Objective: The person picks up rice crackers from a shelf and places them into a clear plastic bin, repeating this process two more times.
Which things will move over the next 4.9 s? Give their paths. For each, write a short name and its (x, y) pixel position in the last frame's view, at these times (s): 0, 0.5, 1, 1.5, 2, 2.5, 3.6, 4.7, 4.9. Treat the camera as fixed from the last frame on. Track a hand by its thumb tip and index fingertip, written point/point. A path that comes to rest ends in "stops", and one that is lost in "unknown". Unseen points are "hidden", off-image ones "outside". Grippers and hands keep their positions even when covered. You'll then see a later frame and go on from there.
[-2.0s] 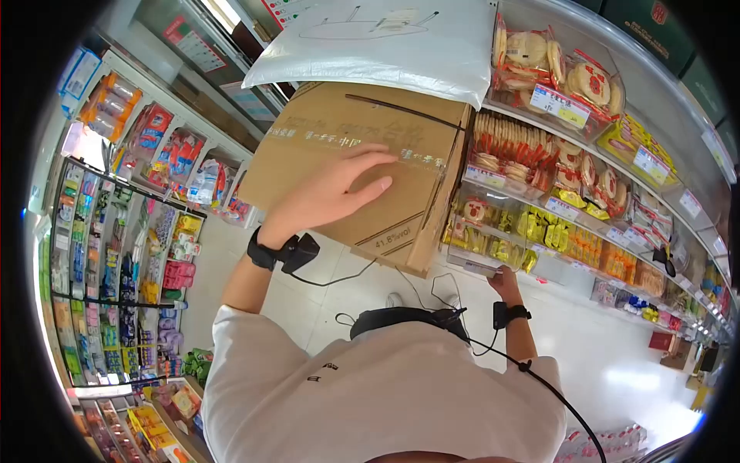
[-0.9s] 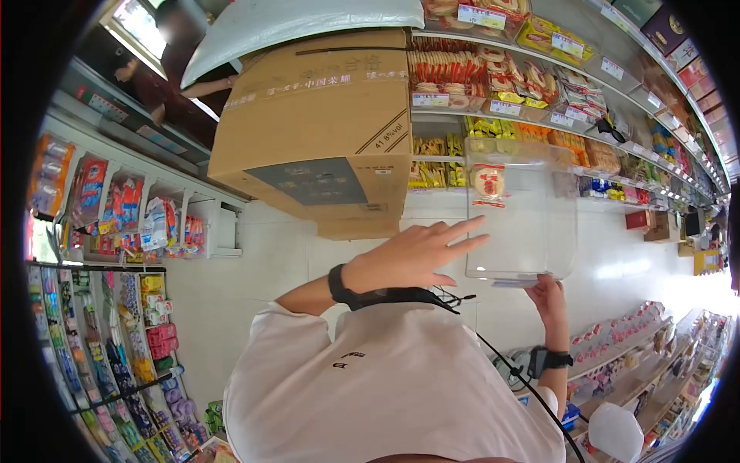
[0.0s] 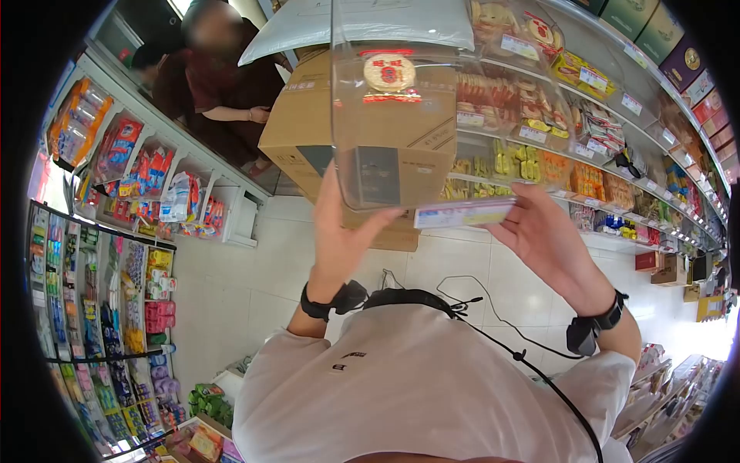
clear plastic bin: (422, 122) (374, 102) (374, 99) (382, 90) stops
round rice cracker packet: (390, 74) (349, 80) (355, 73) (378, 62) (378, 62) (366, 68) (340, 58) (358, 40) (350, 40)
round rice cracker packet: hidden hidden hidden hidden hidden (558, 108) (496, 15) outside (364, 27)
left hand: (392, 213)/(346, 140) (311, 158)/(288, 118) (311, 152)/(292, 111) (294, 141)/(258, 124) (444, 27)/(435, 38) (385, 61)/(350, 62) (338, 55)/(334, 50) (378, 10)/(379, 19) (375, 26)/(363, 21)
right hand: (520, 183)/(486, 189) (430, 173)/(419, 185) (504, 157)/(491, 173) (558, 125)/(552, 129) (542, 105)/(548, 84) (551, 107)/(553, 95) (518, 18)/(505, 1) (429, 6)/(411, 0) (444, 1)/outside

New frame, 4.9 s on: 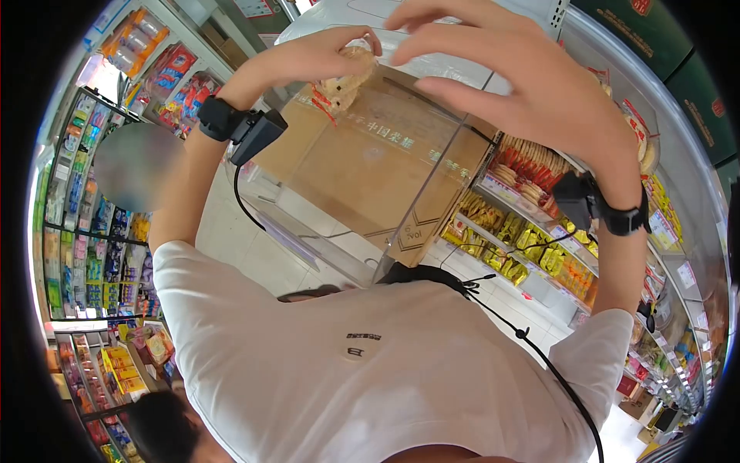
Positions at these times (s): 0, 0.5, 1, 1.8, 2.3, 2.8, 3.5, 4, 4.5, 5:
round rice cracker packet: (348, 76) (341, 96) stops
round rice cracker packet: hidden hidden hidden (618, 232) (617, 232) (581, 246) (523, 254) (524, 245) (556, 252) (550, 287)
round rice cracker packet: hidden hidden hidden hidden hidden (614, 234) (614, 234) (614, 237) (573, 261) (556, 298)
left hand: (369, 74)/(373, 54) (349, 87)/(350, 51) (342, 96)/(336, 74) (255, 56)/(245, 67) (341, 426)/(346, 416) (529, 304)/(524, 277) (533, 250)/(531, 241) (534, 241)/(533, 232) (556, 227)/(566, 232) (564, 294)/(557, 274)
right hand: (434, 82)/(407, 58) (573, 151)/(556, 127) (609, 216)/(605, 199) (599, 252)/(597, 249) (607, 233)/(620, 223) (584, 276)/(589, 266) (602, 233)/(621, 223) (604, 237)/(613, 231) (554, 291)/(571, 273) (575, 284)/(576, 266)

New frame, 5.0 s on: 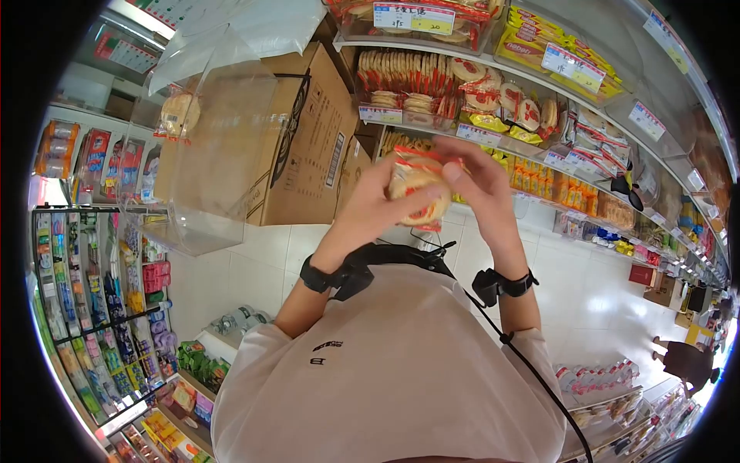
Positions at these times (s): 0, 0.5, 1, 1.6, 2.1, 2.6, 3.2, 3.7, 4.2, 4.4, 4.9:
clear plastic bin: (202, 148) (202, 148) (202, 148) (202, 148) (201, 149) (208, 147) (206, 146) (189, 156) (198, 154) stops
round rice cracker packet: hidden hidden (176, 114) (176, 114) (171, 111) (174, 115) (166, 116) (202, 98) (190, 102) (188, 103) (183, 105)
round rice cracker packet: (179, 115) (179, 115) (179, 115) (179, 115) (171, 110) (175, 115) (213, 93) (208, 97) (196, 102) (193, 102) (188, 104)
round rice cracker packet: (414, 188) (319, 272) (136, 291) (125, 198) (171, 138) (158, 125) (173, 115) stops
round rice cracker packet: (423, 197) (326, 292) (148, 312) (130, 203) (176, 139) (161, 124) (177, 113) (183, 114) (175, 116) (176, 115) (183, 113)
left hand: (432, 188)/(426, 169) (341, 320)/(320, 250) (147, 339)/(118, 268) (117, 210)/(108, 191) (138, 209)/(116, 168) (143, 207)/(126, 168) (140, 204)/(130, 167) (119, 215)/(126, 171) (136, 206)/(128, 177) stops
right hand: (443, 171)/(439, 149) (341, 290)/(360, 221) (169, 331)/(131, 261) (119, 218)/(117, 153) (165, 141)/(179, 108) (152, 148)/(172, 109) (169, 140)/(185, 78) (174, 148)/(190, 89) (165, 146)/(183, 96) (166, 148)/(184, 97) (171, 145)/(197, 96)

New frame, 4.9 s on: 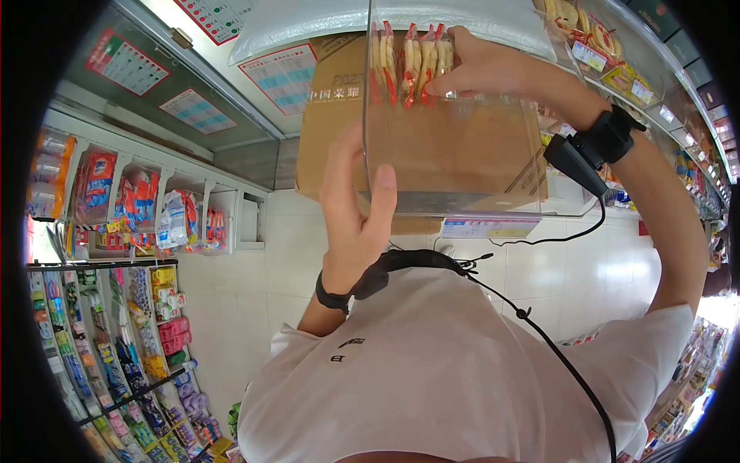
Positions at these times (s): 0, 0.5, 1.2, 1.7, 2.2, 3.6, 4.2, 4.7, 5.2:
left hand: (387, 165)/(370, 121) (387, 165)/(370, 120) (387, 168)/(371, 119) (390, 172)/(365, 118) (388, 251)/(395, 210) (525, 258)/(548, 229) (612, 282)/(627, 260) (556, 123)/(564, 123) (556, 111)/(562, 111)
right hand: (433, 94)/(445, 52) (430, 96)/(431, 41) (427, 90)/(426, 37) (424, 86)/(428, 33) (428, 70)/(435, 46) unknown

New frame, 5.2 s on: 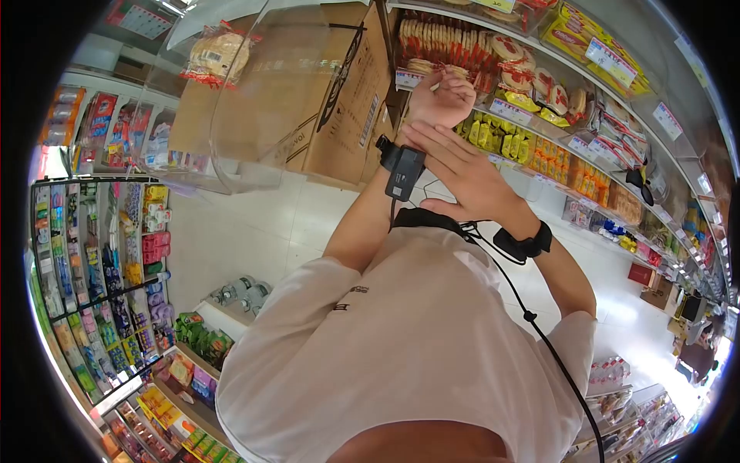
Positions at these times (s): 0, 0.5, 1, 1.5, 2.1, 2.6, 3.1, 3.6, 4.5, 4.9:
round rice cracker packet: hidden (559, 99) (559, 99) (559, 99) (559, 99) (558, 92) (532, 110) (475, 134) (476, 128) (502, 134)
round rice cracker packet: hidden (543, 83) (543, 83) (543, 83) (543, 83) (543, 83) (543, 83) (545, 83) (500, 126) (510, 149)
left hand: (442, 72)/(442, 71) (435, 65)/(433, 71) (473, 52)/(481, 69) (556, 225)/(540, 211) (545, 228)/(526, 219) (500, 144)/(498, 152) (515, 95)/(535, 114) (478, 119)/(481, 117) (475, 90)/(500, 105) (518, 129)/(523, 125)
right hand: (422, 201)/(424, 156) (431, 181)/(432, 177) (437, 176)/(434, 187) (624, 147)/(624, 149) (574, 113)/(563, 112) (549, 100)/(558, 80) (548, 140)/(540, 119) (544, 89)/(557, 67) (534, 152)/(522, 131) (515, 152)/(543, 119)

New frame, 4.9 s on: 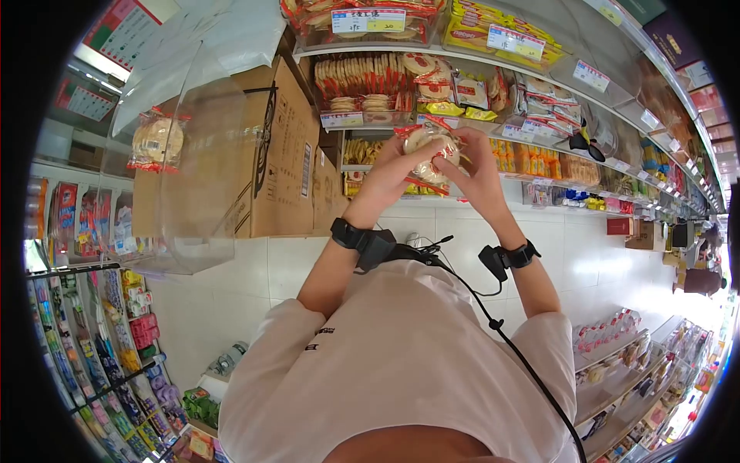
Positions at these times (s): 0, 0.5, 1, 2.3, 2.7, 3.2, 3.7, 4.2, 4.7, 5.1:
round rice cracker packet: hidden hidden hidden (105, 181) (102, 185) (106, 180) (169, 130) (155, 138) (159, 136) (162, 133)
round rice cracker packet: (158, 141) (158, 141) (158, 141) (158, 141) (157, 140) (160, 138) (218, 106) (206, 112) (210, 109) (212, 107)
round rice cracker packet: (423, 150) (427, 119) (466, 138) (104, 168) (146, 152) (144, 152) (154, 143) (140, 150) (142, 148) (148, 144)
round rice cracker packet: (438, 160) (450, 159) (470, 140) (161, 121) (192, 125) (187, 125) (199, 119) (184, 122) (186, 119) (192, 116)
left hand: (434, 142)/(441, 135) (407, 124)/(407, 117) (460, 151)/(448, 123) (94, 248)/(88, 240) (115, 236)/(91, 218) (119, 239)/(96, 219) stops
right hand: (439, 163)/(459, 123) (463, 159)/(470, 141) (485, 138)/(503, 111) (93, 231)/(113, 123) (143, 166)/(169, 130) (142, 161)/(163, 150) (141, 152)/(182, 136) (137, 180)/(165, 143) (135, 182)/(169, 121) (141, 176)/(179, 128)

